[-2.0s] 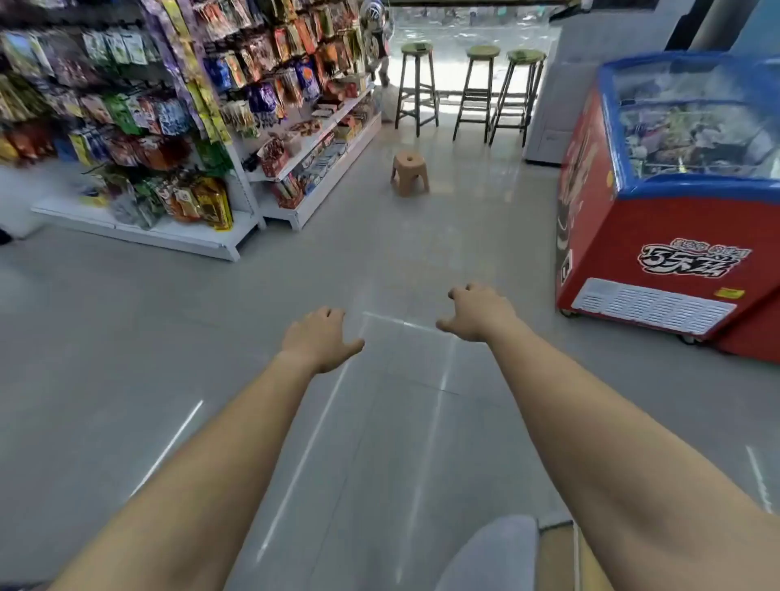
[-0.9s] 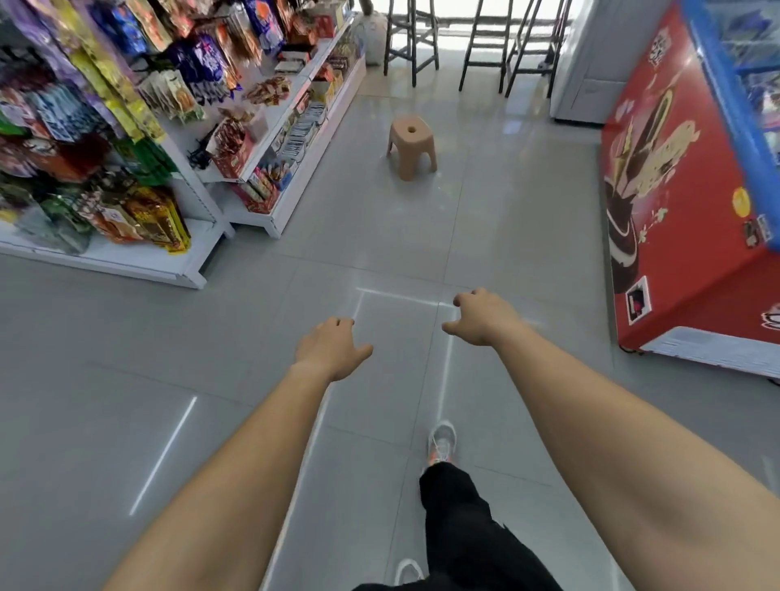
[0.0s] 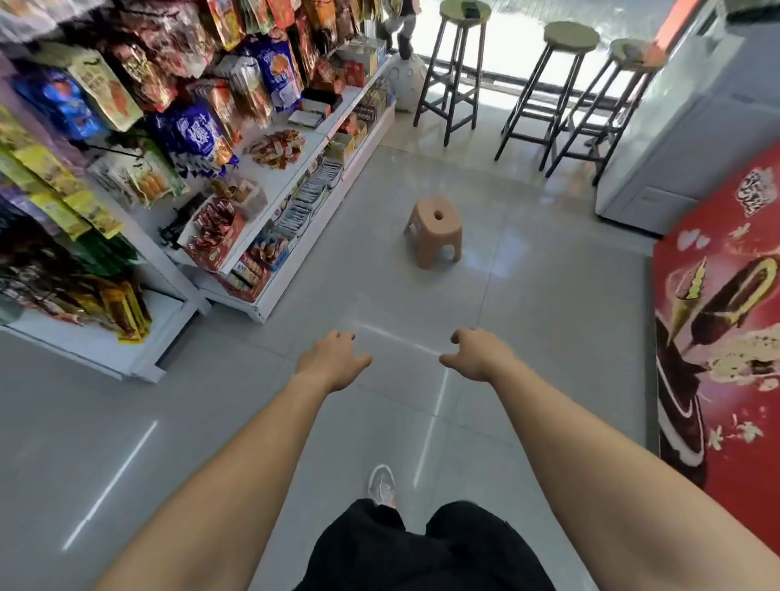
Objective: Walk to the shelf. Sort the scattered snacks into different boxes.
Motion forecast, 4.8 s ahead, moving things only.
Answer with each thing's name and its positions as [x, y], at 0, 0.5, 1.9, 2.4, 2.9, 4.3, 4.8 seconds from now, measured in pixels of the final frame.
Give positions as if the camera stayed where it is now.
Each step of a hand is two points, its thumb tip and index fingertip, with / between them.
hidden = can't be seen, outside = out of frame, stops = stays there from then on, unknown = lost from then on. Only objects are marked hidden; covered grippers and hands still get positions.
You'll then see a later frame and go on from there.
left hand: [367, 353]/[351, 335] [373, 216]/[360, 211] [323, 57]/[319, 70] [316, 58]/[306, 70] [319, 105]/[313, 115] [295, 152]/[287, 149] [289, 151]/[285, 149]
right hand: [441, 355]/[456, 338] [427, 220]/[437, 218] [348, 51]/[354, 57] [333, 44]/[335, 49] [328, 88]/[323, 93] [304, 146]/[298, 143] [303, 126]/[301, 128]

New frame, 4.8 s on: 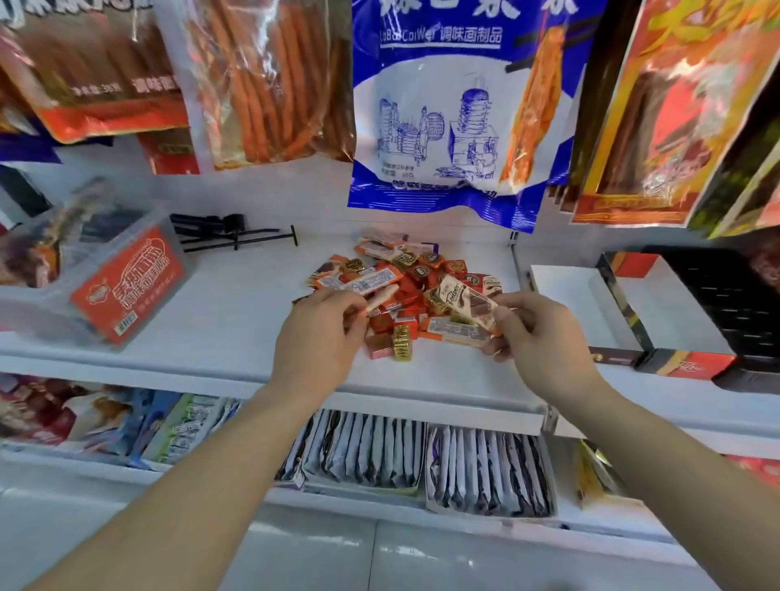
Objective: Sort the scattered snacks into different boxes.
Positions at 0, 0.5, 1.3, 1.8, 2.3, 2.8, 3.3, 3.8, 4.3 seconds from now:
cream and orange snack bar: [380, 297] [357, 314] [385, 323] [393, 331] [377, 334] [373, 340] [387, 340] [490, 372] [531, 357]
cream and orange snack bar: [469, 303] [425, 319] [410, 328] [403, 334] [377, 334] [373, 340] [387, 340] [490, 372] [531, 357]
cream and orange snack bar: [455, 330] hidden hidden hidden [449, 329] [465, 352] [491, 345] [544, 365] [539, 347]
left hand: [361, 316]/[364, 303] [348, 305]/[359, 294] [402, 344]/[387, 304] [405, 332]/[385, 301] [380, 319]/[360, 311] [377, 327]/[357, 314] [388, 325]/[387, 315] [485, 363]/[483, 347] [512, 344]/[509, 329]
right hand: [502, 306]/[490, 306] [457, 319]/[444, 306] [429, 330]/[425, 332] [426, 338]/[432, 330] [465, 334]/[472, 315] [463, 371]/[478, 353] [502, 350]/[496, 340] [527, 349]/[525, 317] [549, 348]/[534, 333]

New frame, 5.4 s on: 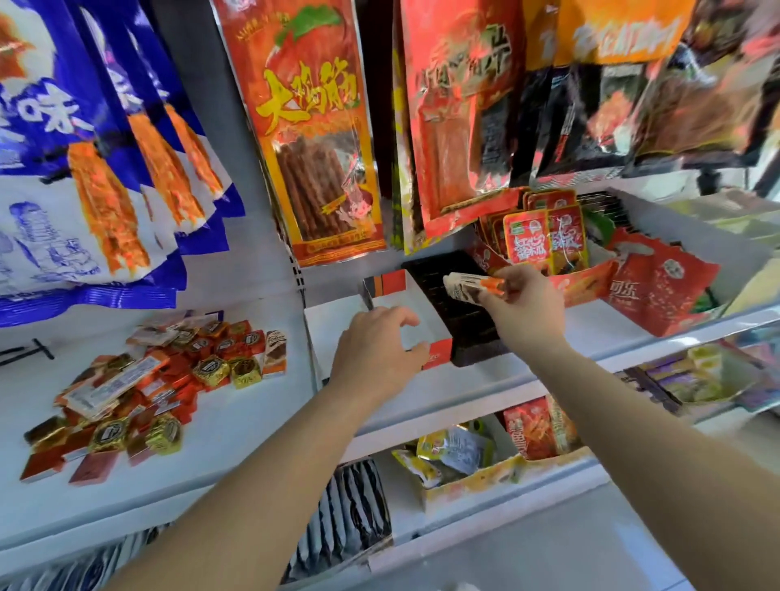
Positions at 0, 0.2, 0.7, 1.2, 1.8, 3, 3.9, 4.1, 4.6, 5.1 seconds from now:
cream and orange snack bar: [473, 289] [466, 294] [505, 310] [477, 323] stops
cream and orange snack bar: [473, 289] [466, 294] [505, 310] [478, 322] [469, 325] hidden hidden hidden hidden hidden
cream and orange snack bar: [473, 285] [466, 292] [505, 308] [477, 323] stops
cream and orange snack bar: [119, 384] [119, 384] [119, 384] [119, 384] [119, 384] [144, 402] [139, 457] [150, 459] [144, 444] [130, 427]
cream and orange snack bar: [274, 352] [274, 352] [274, 352] [274, 352] [274, 352] [265, 403] [211, 431] [201, 439] [193, 410] [149, 421]
shallow white box with brown sides: [335, 331] [335, 331] [335, 331] [335, 331] [335, 331] [349, 343] stops
left hand: [426, 338]/[416, 316] [422, 336]/[415, 316] [466, 361]/[469, 330] [454, 358]/[463, 336] [195, 422]/[197, 389] [93, 413]/[104, 403] [125, 440]/[125, 415] [136, 441]/[135, 413] [122, 445]/[102, 397] [96, 428]/[106, 413]
right hand: [482, 289]/[497, 275] [471, 303]/[486, 286] [517, 308]/[525, 292] [495, 304]/[493, 288] [288, 380]/[284, 374] [265, 424]/[273, 386] [208, 409]/[206, 419] [197, 416]/[200, 423] [193, 420]/[203, 400] [154, 422]/[186, 404]

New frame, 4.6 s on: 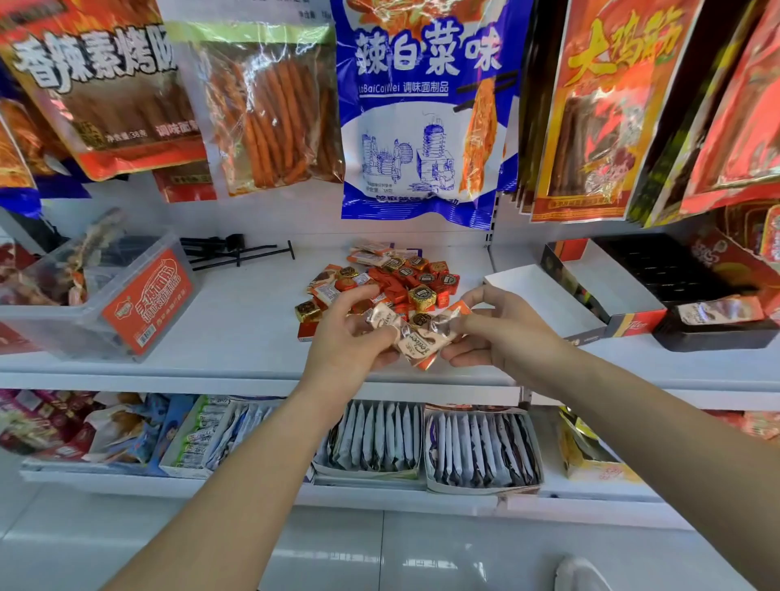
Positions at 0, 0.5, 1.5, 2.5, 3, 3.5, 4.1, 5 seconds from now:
cream and orange snack bar: [403, 335] [395, 319] [302, 316] [327, 269] [328, 271] [300, 268] [319, 280] [595, 286]
cream and orange snack bar: [439, 320] [407, 319] [305, 317] [329, 270] [331, 272] [302, 269] [321, 281] [589, 287]
cream and orange snack bar: [327, 294] [327, 294] [300, 293] [313, 265] [314, 268] [289, 266] [308, 277] [615, 283]
bunch of wrapped snack bars: [378, 256] [378, 256] [378, 256] [363, 253] [366, 256] [370, 241] [401, 261] [690, 263]
left hand: [396, 330]/[385, 291] [386, 312]/[386, 303] [281, 310]/[286, 299] [309, 265]/[299, 265] [332, 285]/[314, 274] [298, 283]/[291, 276] [321, 291]/[315, 274] [605, 305]/[597, 293]
right hand: [448, 327]/[453, 314] [421, 320]/[431, 314] [320, 299]/[314, 287] [351, 261]/[369, 258] [352, 264]/[363, 257] [356, 255]/[361, 238] [381, 277]/[385, 254] [700, 277]/[712, 279]

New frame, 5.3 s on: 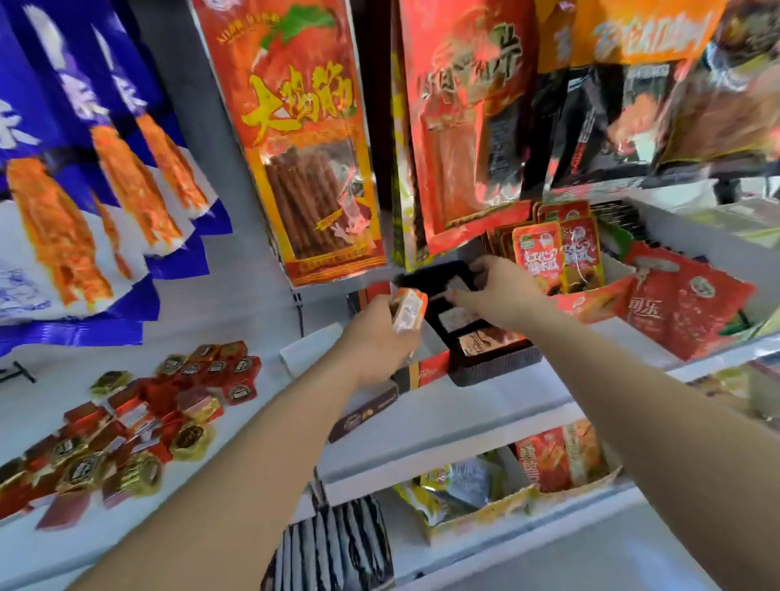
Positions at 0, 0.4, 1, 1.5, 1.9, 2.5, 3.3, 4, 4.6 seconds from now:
cream and orange snack bar: [408, 311] [468, 283] hidden hidden hidden hidden hidden hidden hidden
cream and orange snack bar: [408, 311] [468, 283] hidden hidden hidden hidden hidden hidden hidden
cream and orange snack bar: [408, 311] [468, 283] hidden hidden hidden hidden hidden hidden hidden
snack bars with blue and orange ends: hidden hidden hidden hidden hidden [115, 402] [123, 419] [103, 427] [218, 384]
pile of red and gold chocolates: [134, 426] [134, 426] [134, 426] [134, 426] [130, 421] [144, 407] [156, 401] [150, 406] [150, 406]
left hand: [418, 330]/[403, 302] [480, 307]/[462, 278] [338, 372]/[344, 350] [94, 537]/[93, 458] [74, 502]/[51, 442] [77, 484]/[92, 440] [52, 471]/[54, 446] [41, 482]/[42, 446] [84, 458]/[92, 417]
right hand: [450, 291]/[472, 273] [513, 264]/[503, 251] [422, 323]/[406, 314] [173, 496]/[181, 428] [87, 482]/[107, 432] [106, 427]/[106, 410] [93, 433]/[119, 412] [71, 461]/[89, 435] [176, 403]/[199, 395]

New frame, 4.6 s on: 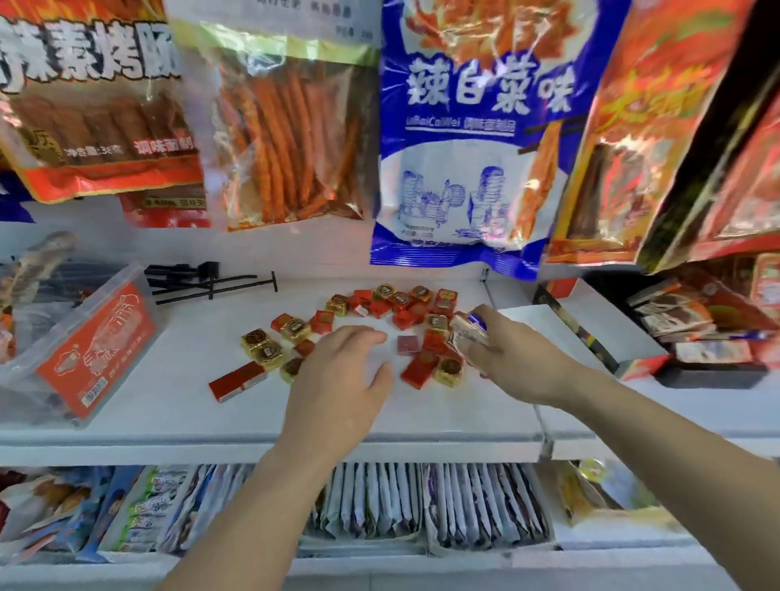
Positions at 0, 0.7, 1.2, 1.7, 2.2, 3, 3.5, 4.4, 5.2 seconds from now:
snack bars with blue and orange ends: [468, 329] [660, 294] [683, 317] [683, 317] [683, 317] [683, 317] [683, 317] [683, 317] hidden
gold foil chocolates: [448, 370] [448, 370] [443, 372] [437, 374] [469, 329] [448, 312] [500, 319] [603, 312] hidden
handful of red foil chocolates: hidden hidden hidden hidden [435, 321] [400, 302] [442, 295] [452, 335] hidden
left hand: [389, 359]/[387, 329] [658, 356]/[646, 316] [473, 419]/[458, 362] [393, 403]/[392, 385] [436, 334]/[437, 296] [398, 307]/[403, 308] [466, 298]/[443, 277] [461, 339]/[453, 313] [658, 315]/[638, 283]
right hand: [454, 336]/[463, 335] [667, 298]/[689, 278] [530, 384]/[525, 348] [429, 384]/[447, 361] [463, 342]/[458, 317] [435, 323]/[443, 306] [481, 330]/[491, 314] [576, 320]/[591, 324] [699, 311]/[683, 302]

